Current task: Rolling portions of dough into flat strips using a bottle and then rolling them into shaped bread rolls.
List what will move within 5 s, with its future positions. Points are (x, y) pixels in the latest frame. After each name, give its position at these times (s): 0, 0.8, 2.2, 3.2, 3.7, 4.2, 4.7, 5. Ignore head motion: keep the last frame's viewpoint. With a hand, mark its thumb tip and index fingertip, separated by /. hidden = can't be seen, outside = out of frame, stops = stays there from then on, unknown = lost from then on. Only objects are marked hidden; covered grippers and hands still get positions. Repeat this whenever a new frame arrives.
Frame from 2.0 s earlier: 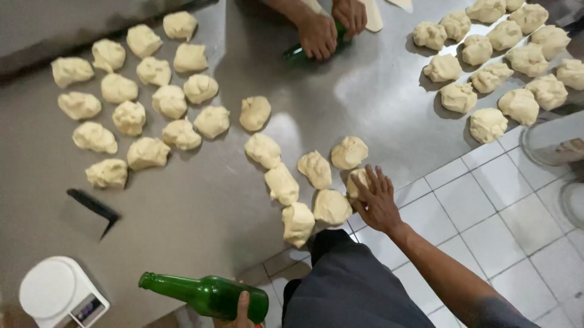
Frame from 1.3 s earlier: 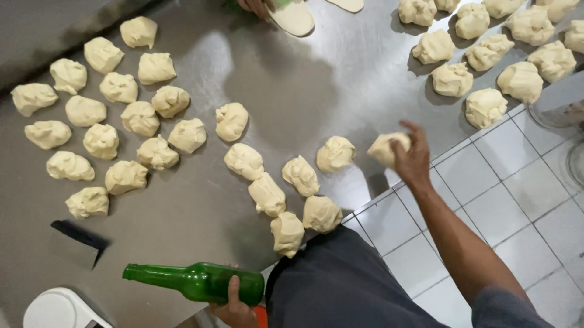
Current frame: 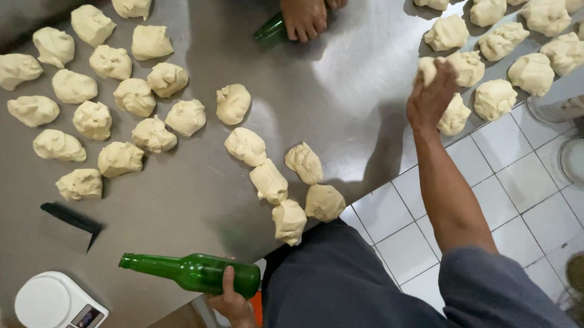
green glass bottle: (196, 272) (197, 264) (192, 274) (178, 300) outside outside (136, 283) (138, 246)
pale dough portion: (429, 71) (418, 84) (418, 84) (418, 84) hidden hidden hidden hidden
pale dough portion: (325, 202) (330, 194) (407, 41) (407, 41) hidden hidden hidden hidden
pale dough portion: (304, 162) (304, 162) (369, 78) (362, 24) hidden hidden hidden hidden
pale dough portion: (289, 221) (289, 221) (289, 221) (286, 225) (210, 272) (118, 285) (133, 285) (141, 267)
left hand: (229, 268)/(215, 263) (229, 259)/(219, 254) (223, 262)/(221, 259) (207, 288)/(200, 286) outside outside (145, 301)/(117, 274) (122, 251)/(117, 238)
right hand: (415, 79)/(433, 63) (340, 203)/(328, 186) (374, 66)/(377, 55) (287, 250)/(275, 214) (217, 269)/(196, 257) (123, 304)/(104, 294) (139, 291)/(125, 279) (135, 242)/(133, 233)

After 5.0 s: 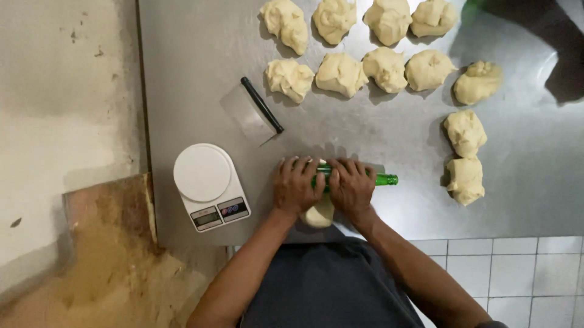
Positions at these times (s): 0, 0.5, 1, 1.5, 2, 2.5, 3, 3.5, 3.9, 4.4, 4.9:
green glass bottle: (338, 178) (325, 150) (328, 122) (330, 245) (332, 163) (332, 126) (349, 215) (324, 149) (325, 188) (316, 230) (277, 246)
black-handled dough scraper: (254, 112) (233, 90) (221, 81) stops
pale dough portion: (465, 180) (465, 180) (465, 180) (465, 180) (465, 180) (465, 180) (465, 180) (465, 180) (465, 180) (461, 173) (445, 213)
left hand: (322, 174)/(317, 159) (294, 115)/(279, 115) (310, 99)/(297, 107) (315, 244)/(302, 226) (315, 140)/(302, 129) (322, 119)/(308, 111) (341, 226)/(330, 204) (302, 153)/(295, 135) (311, 169)/(293, 145) (311, 257)/(293, 224) (295, 282)/(278, 253)
right hand: (334, 172)/(333, 161) (327, 161)/(327, 138) (323, 105)/(327, 112) (321, 260)/(318, 231) (328, 155)/(329, 146) (327, 123)/(326, 107) (349, 237)/(347, 207) (317, 162)/(314, 137) (315, 189)/(315, 170) (436, 188)/(471, 172) (472, 217)/(446, 195)

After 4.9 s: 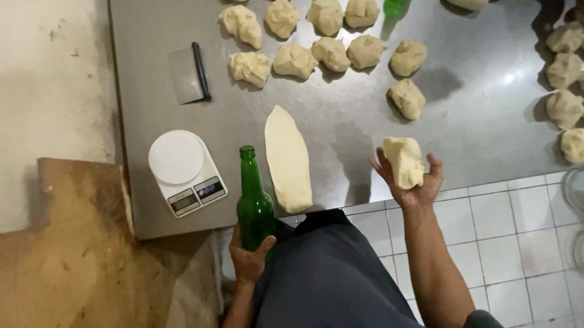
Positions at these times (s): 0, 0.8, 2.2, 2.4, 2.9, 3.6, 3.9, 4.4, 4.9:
green glass bottle: (254, 205) (349, 157) (359, 196) (347, 152) (332, 94) (388, 207) (373, 208) (343, 174) (405, 140)
pale dough portion: (403, 162) (335, 157) (337, 149) stops
pale dough portion: (406, 98) (406, 98) (406, 98) (406, 98) (406, 98) (402, 97) (413, 107) (393, 151) (391, 139)
left hand: (274, 235)/(255, 215) (346, 175)/(347, 147) (352, 210)/(340, 188) (338, 164)/(331, 145) (308, 69)/(300, 86) (364, 231)/(366, 191) (371, 242)/(348, 200) (354, 208)/(325, 176) (402, 154)/(401, 127)
right hand: (418, 147)/(395, 137) (352, 167)/(350, 151) (359, 219)/(352, 187) (349, 172)/(348, 142) (325, 74)/(331, 85) (399, 116)/(402, 85) (424, 93)/(413, 89) (389, 165)/(392, 147) (403, 145)/(402, 134)

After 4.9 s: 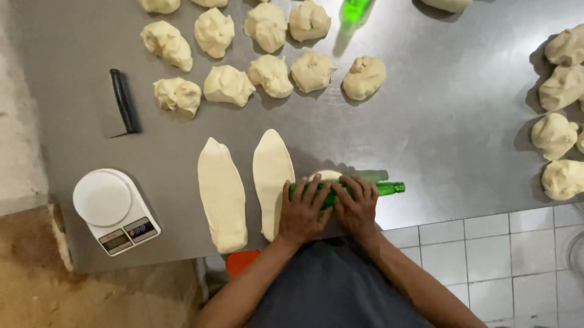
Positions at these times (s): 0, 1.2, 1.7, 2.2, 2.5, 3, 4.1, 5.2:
green glass bottle: (336, 192) (351, 210) (339, 173) (329, 125) (300, 182) (269, 239) (400, 137) (408, 223)
pale dough portion: (363, 77) (363, 77) (363, 77) (358, 77) (355, 76) (433, 164) (381, 178) (377, 158)
left hand: (330, 209)/(328, 182) (344, 224)/(335, 201) (332, 204)/(320, 176) (326, 153)/(297, 128) (313, 211)/(288, 195) (284, 265)/(275, 252) (387, 122)/(370, 125) (394, 238)/(388, 217)
right hand: (337, 195)/(335, 182) (350, 233)/(348, 204) (338, 190)/(338, 159) (364, 67)/(370, 43) (350, 94)/(362, 66) (479, 163)/(437, 149) (394, 112)/(395, 110) (405, 244)/(397, 207)

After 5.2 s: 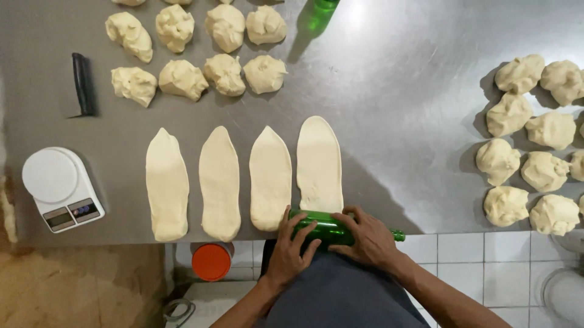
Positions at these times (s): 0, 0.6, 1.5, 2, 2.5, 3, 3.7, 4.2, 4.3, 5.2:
green glass bottle: (336, 229) (326, 96) (258, 221) (391, 182) (389, 135) (388, 106) (394, 227) (388, 112) (390, 106) (80, 147)
pale dough portion: (265, 74) (265, 74) (373, 155) (397, 207) (381, 170) stops
left hand: (319, 241)/(314, 220) (331, 119)/(307, 97) (274, 251)/(268, 237) (386, 222)/(359, 188) (392, 121)/(379, 121) (389, 92)/(375, 88) (386, 242)/(385, 223) (393, 120)/(370, 84) (391, 130)/(381, 86) (101, 145)/(58, 151)
right hand: (332, 249)/(332, 213) (339, 4)/outside (394, 135)/(364, 133) (424, 196)/(446, 176) (399, 119)/(397, 120) (401, 94)/(398, 86) (407, 247)/(399, 210) (399, 95)/(394, 93) (397, 78)/(393, 81) (264, 183)/(266, 169)

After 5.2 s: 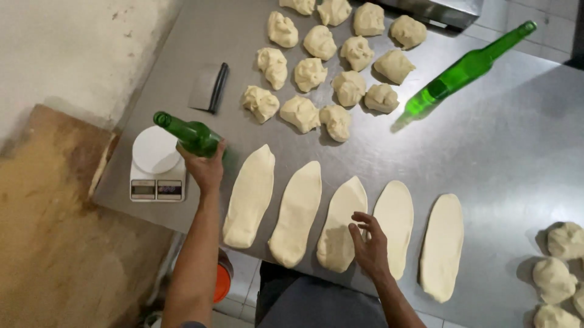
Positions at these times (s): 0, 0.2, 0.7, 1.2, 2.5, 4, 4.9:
green glass bottle: (192, 136) (194, 127) (207, 136) stops
pale dough portion: (394, 226) (394, 226) (394, 226) (394, 226) (394, 226) (370, 239) (382, 216)
pale dough portion: (442, 247) (442, 247) (445, 240) (445, 229) (464, 193) (457, 39) (471, 46)
left hand: (224, 142)/(187, 134) (225, 137)/(179, 135) (445, 303)/(461, 276) (456, 286)/(452, 261) (466, 178)/(462, 172) (372, 268)/(367, 264) (379, 253)/(376, 233)
right hand: (350, 225)/(355, 213) (383, 249)/(388, 239) (442, 301)/(449, 277) (452, 278)/(455, 258) (481, 186)/(469, 179) (432, 55)/(469, 40) (386, 250)/(392, 232)

